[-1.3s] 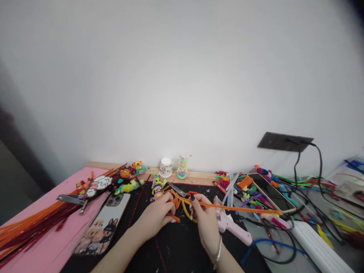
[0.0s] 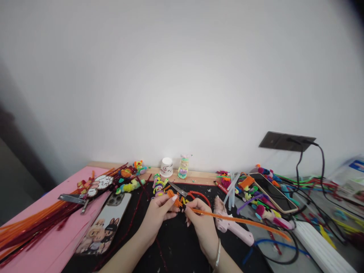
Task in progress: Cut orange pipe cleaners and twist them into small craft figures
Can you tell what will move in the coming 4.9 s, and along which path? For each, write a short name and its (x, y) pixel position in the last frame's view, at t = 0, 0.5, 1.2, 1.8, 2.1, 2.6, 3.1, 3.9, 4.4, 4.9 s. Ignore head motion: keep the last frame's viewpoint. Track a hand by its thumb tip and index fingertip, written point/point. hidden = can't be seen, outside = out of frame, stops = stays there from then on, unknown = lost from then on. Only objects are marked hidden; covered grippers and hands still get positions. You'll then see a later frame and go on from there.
long orange pipe cleaner: (233, 219) (228, 216) (226, 220) (177, 204) (183, 198) (205, 186) (201, 188) (208, 193) (212, 195) (210, 195)
short orange pipe cleaner piece: (172, 196) (170, 200) (170, 198) (178, 231) (179, 227) (181, 224) stops
left hand: (178, 195)/(178, 202) (181, 203)/(181, 205) (181, 202)/(178, 209) (184, 247)/(179, 253) (185, 240)/(180, 250) (185, 214)/(174, 218) (183, 214)/(180, 222) (179, 212)/(178, 222) (144, 178)/(146, 179) (127, 178)/(119, 179)
right hand: (184, 207)/(188, 211) (183, 208)/(187, 212) (183, 202)/(183, 219) (176, 219)/(182, 236) (179, 213)/(186, 230) (191, 198)/(194, 213) (187, 201)/(190, 215) (186, 201)/(190, 219) (190, 198)/(194, 212) (188, 201)/(191, 216)

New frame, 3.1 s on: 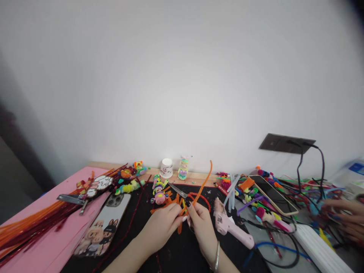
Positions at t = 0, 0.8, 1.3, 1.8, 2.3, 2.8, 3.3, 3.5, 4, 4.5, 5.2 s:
long orange pipe cleaner: (201, 189) (208, 194) (212, 197) (210, 197) (210, 196) (218, 202) (221, 200) (218, 201) stops
pipe cleaner figure with dark red hair: (124, 173) (124, 173) (124, 173) (126, 174) (122, 157) (189, 173) (200, 172) (198, 172) (198, 172) (199, 168) (200, 170)
left hand: (183, 216)/(180, 223) (179, 213)/(178, 224) (144, 179)/(146, 180) (127, 178)/(118, 180) (132, 168)/(131, 168) (191, 184)/(189, 177) (198, 181)/(198, 176) (198, 180)/(198, 175) (200, 179)/(199, 175) (202, 175)/(198, 171) (182, 187)/(185, 184)
right hand: (187, 203)/(190, 217) (186, 203)/(190, 220) (190, 200)/(193, 214) (188, 202)/(191, 218) (189, 202)/(192, 217) (196, 204)/(197, 218) (197, 201)/(199, 216) (197, 201)/(198, 217) (194, 202)/(196, 217) (196, 202)/(197, 217) (196, 200)/(198, 213)

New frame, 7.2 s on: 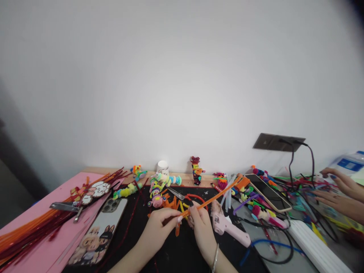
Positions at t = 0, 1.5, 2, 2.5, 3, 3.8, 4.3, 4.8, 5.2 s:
long orange pipe cleaner: (212, 200) (216, 201) (213, 205) (207, 199) (200, 195) (191, 192) (186, 190) stops
short orange pipe cleaner piece: (177, 230) (177, 230) (177, 216) (178, 220) (179, 217) (176, 223) stops
left hand: (181, 216)/(184, 220) (174, 213)/(174, 220) (174, 221)/(173, 225) (181, 214)/(177, 219) (182, 220)/(180, 222) (182, 221)/(178, 228) (183, 227)/(178, 236) stops
right hand: (191, 203)/(189, 215) (200, 197)/(199, 208) (189, 200)/(189, 205) (189, 198)/(191, 211) (185, 201)/(187, 209) (177, 210)/(183, 216) (174, 214)/(181, 218) (175, 212)/(182, 218) (176, 211)/(183, 217)

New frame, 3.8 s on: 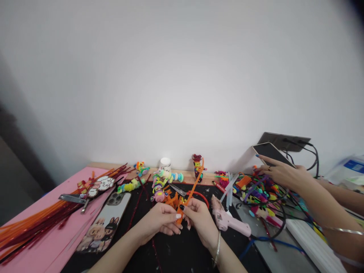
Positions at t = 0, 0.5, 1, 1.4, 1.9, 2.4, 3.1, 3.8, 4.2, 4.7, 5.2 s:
long orange pipe cleaner: (193, 188) (189, 186) (190, 186) (190, 185) (190, 184) (190, 185) (194, 184) (202, 192) (184, 182) (208, 192) (213, 195)
short orange pipe cleaner piece: (179, 217) (179, 218) (179, 218) (179, 217) (179, 217) (179, 218) (175, 228) stops
left hand: (185, 215)/(180, 222) (185, 221)/(180, 230) (185, 219)/(180, 230) (185, 219)/(179, 231) (185, 222)/(180, 233) (185, 220)/(180, 232) (182, 212)/(176, 215) (180, 217)/(182, 225) (182, 216)/(178, 222) (182, 207)/(176, 214) (176, 197)/(173, 214)
right hand: (180, 204)/(185, 211) (177, 209)/(183, 213) (178, 207)/(184, 213) (179, 205)/(186, 212) (178, 207)/(184, 212) (177, 207)/(184, 213) (178, 206)/(184, 212) (182, 202)/(184, 209) (178, 209)/(184, 211) (188, 198)/(192, 202) (188, 198)/(192, 204)

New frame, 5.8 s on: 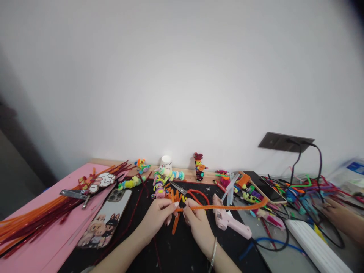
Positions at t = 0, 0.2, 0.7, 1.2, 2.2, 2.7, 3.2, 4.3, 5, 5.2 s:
long orange pipe cleaner: (222, 207) (222, 205) (220, 203) (216, 201) (212, 192) (208, 192) (212, 193) (215, 203) (205, 196) (205, 195)
left hand: (181, 201)/(176, 218) (179, 199)/(173, 215) (181, 205)/(171, 217) (181, 227)/(173, 235) (178, 213)/(176, 219) (178, 215)/(173, 225) (179, 214)/(181, 217) (182, 218)/(175, 225) (184, 219)/(176, 229) (182, 221)/(175, 235)

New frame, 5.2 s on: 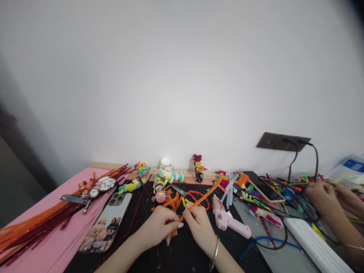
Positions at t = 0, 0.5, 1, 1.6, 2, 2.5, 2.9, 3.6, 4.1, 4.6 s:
long orange pipe cleaner: (205, 196) (206, 206) (207, 205) (203, 206) (203, 204) (205, 206) (204, 200) stops
left hand: (183, 223)/(175, 237) (176, 203)/(171, 216) (179, 211)/(180, 205) (178, 208)/(179, 204) (178, 208)/(178, 206) (177, 203)/(175, 205) (178, 212)/(183, 205) (175, 208)/(181, 214) (176, 208)/(182, 204) (174, 208)/(179, 215)
right hand: (184, 209)/(191, 221) (186, 205)/(191, 219) (187, 204)/(192, 217) (182, 208)/(187, 220) (183, 207)/(188, 220) (181, 205)/(181, 211) (183, 203)/(184, 204) stops

